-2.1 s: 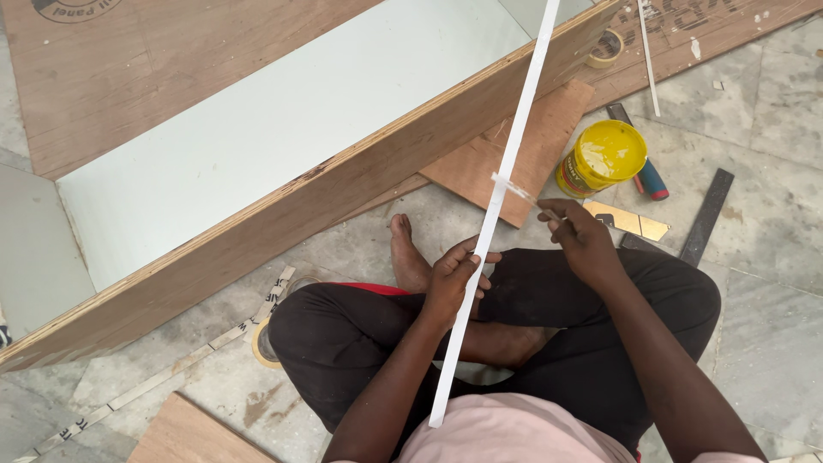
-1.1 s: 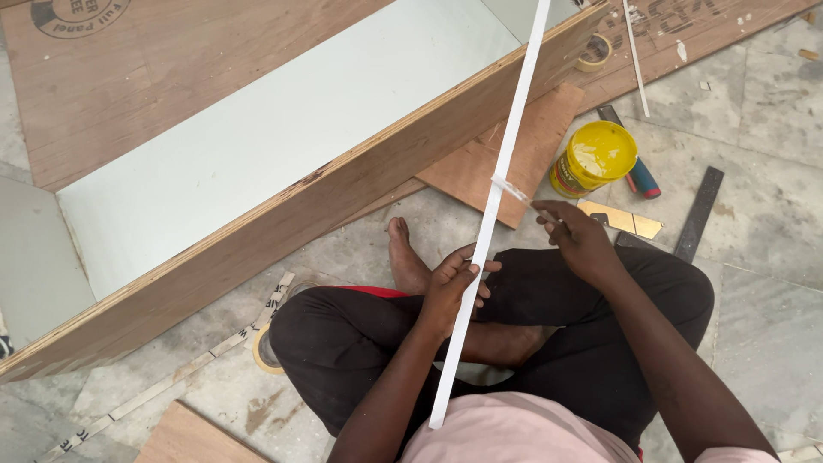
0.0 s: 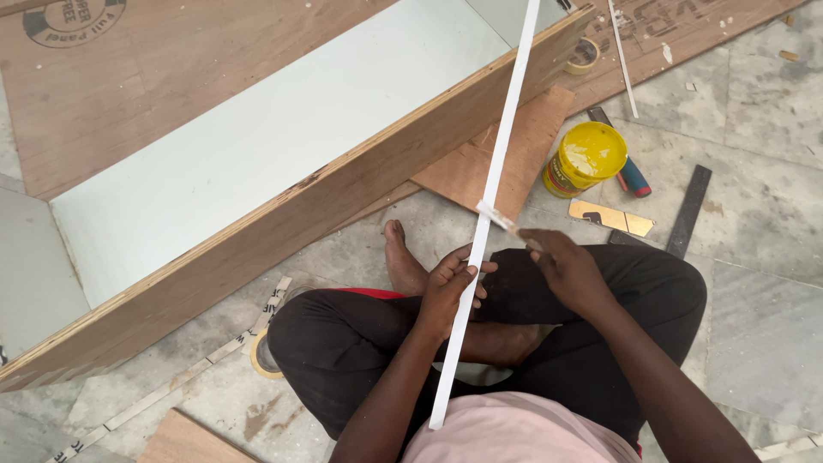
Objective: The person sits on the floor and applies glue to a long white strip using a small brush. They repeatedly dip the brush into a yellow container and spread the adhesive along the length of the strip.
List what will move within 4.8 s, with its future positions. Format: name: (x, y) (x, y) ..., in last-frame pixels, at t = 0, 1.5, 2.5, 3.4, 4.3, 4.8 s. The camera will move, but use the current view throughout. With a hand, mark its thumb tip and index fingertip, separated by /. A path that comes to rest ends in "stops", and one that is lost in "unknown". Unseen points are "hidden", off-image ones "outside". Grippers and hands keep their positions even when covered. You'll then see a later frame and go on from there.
long white edge-banding strip: (485, 213) (484, 216) (482, 210) (485, 180) (469, 199) (452, 208)
small flat white glue applicator: (508, 226) (499, 258) (498, 236) (510, 211) (547, 175) (537, 144)
left hand: (473, 267)/(478, 247) (464, 298)/(474, 277) (462, 295)/(469, 271) (472, 255)/(478, 242) (447, 294)/(455, 280) (434, 321)/(443, 306)
right hand: (533, 256)/(524, 232) (519, 278)/(508, 255) (529, 264)/(517, 242) (530, 241)/(524, 220) (544, 197)/(544, 178) (534, 163)/(532, 147)

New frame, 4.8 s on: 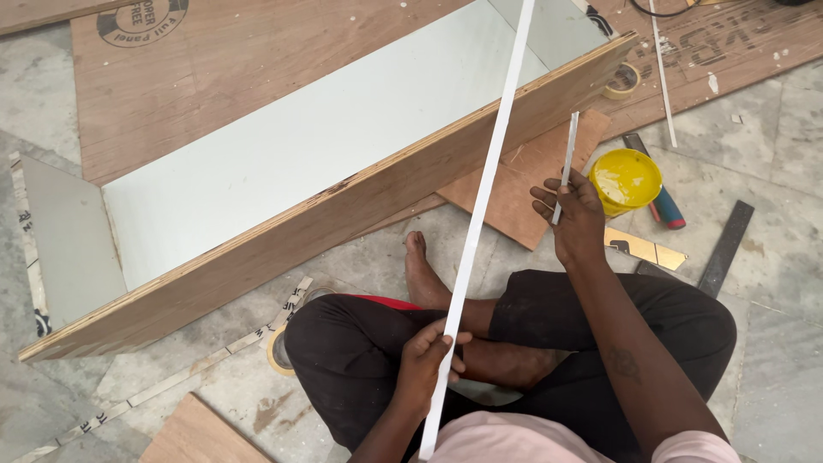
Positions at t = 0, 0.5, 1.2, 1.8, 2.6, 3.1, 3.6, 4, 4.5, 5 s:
long white edge-banding strip: (476, 225) (499, 200) (501, 196) (501, 198) (503, 199) (504, 206) (504, 208) (504, 210) (504, 210) (500, 194)
small flat white glue applicator: (567, 168) (616, 167) (634, 187) (609, 190) (662, 203) (553, 224) (526, 250) (530, 262) (557, 279) (617, 194)
left hand: (449, 336)/(459, 322) (488, 292)/(495, 280) (486, 312)/(497, 302) (485, 314)/(497, 303) (482, 327)/(494, 315) (481, 332)/(493, 318) (482, 331)/(494, 313) (483, 332)/(495, 311) (479, 332)/(491, 318) (473, 331)/(483, 322)
right hand: (563, 187)/(562, 170) (612, 182)/(615, 165) (645, 183)/(641, 183) (604, 194)/(612, 194) (686, 204)/(681, 208) (583, 248)/(575, 239) (536, 276)/(535, 257) (550, 291)/(542, 272) (592, 291)/(582, 277) (621, 184)/(626, 188)

